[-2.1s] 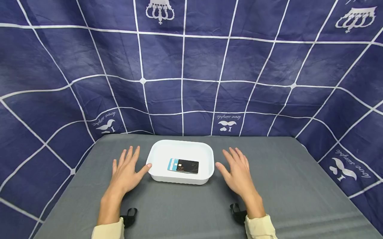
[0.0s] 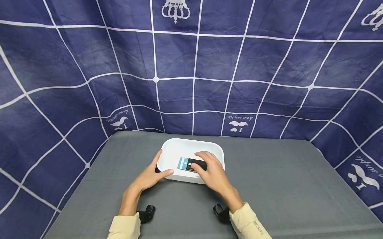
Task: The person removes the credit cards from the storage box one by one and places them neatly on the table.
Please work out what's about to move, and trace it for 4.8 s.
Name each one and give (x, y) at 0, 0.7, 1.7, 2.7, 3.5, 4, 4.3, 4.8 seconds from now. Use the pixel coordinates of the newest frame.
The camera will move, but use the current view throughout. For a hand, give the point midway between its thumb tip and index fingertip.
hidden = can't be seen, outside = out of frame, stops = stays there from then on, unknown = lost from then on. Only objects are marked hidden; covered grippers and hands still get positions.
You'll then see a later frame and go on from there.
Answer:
black VIP card: (197, 165) (196, 163) (196, 162) (193, 163) (194, 161) (194, 158) stops

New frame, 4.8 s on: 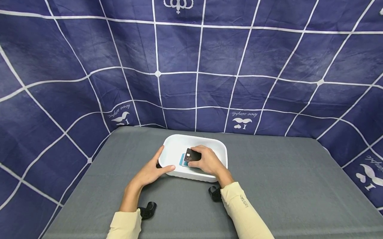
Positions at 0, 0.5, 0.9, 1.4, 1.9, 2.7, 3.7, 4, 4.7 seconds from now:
black VIP card: (194, 155) (194, 154) (194, 152) (194, 153) (195, 153) (194, 159) (239, 161) (242, 161) (242, 165)
right hand: (187, 157) (187, 155) (187, 153) (187, 154) (187, 155) (185, 162) (231, 162) (235, 163) (236, 166)

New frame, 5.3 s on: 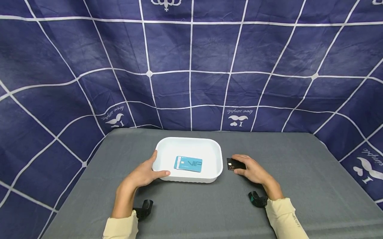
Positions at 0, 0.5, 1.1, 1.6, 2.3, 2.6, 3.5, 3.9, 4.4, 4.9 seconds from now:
right hand: (232, 165) (232, 165) (229, 163) (210, 160) (180, 156) (179, 157) (180, 166) (181, 165) (180, 163) (179, 160)

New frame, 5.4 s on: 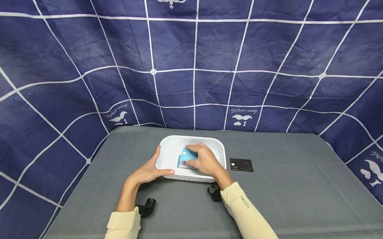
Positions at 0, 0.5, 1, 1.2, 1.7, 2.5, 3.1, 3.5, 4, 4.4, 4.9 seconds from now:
light blue VIP card: (190, 155) (189, 157) (190, 159) (190, 159) (196, 159) (206, 159) (217, 157) (228, 155) (248, 154) (257, 157) (260, 164)
right hand: (183, 156) (183, 157) (182, 159) (183, 159) (189, 160) (200, 160) (211, 158) (222, 156) (242, 154) (253, 158) (254, 166)

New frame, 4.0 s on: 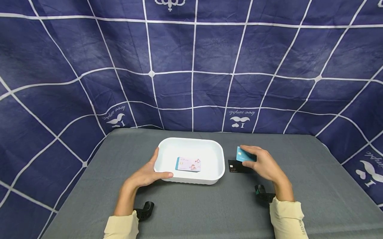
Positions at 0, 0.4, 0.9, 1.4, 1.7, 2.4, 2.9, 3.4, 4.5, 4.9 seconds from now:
light blue VIP card: (247, 155) (256, 159) (259, 165) (259, 168) (263, 169) stops
right hand: (240, 156) (251, 160) (253, 168) (253, 169) (255, 170) stops

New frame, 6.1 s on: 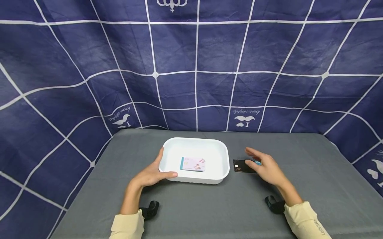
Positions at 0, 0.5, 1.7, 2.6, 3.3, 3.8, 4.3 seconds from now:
right hand: (245, 156) (217, 156) (185, 160) (187, 166) stops

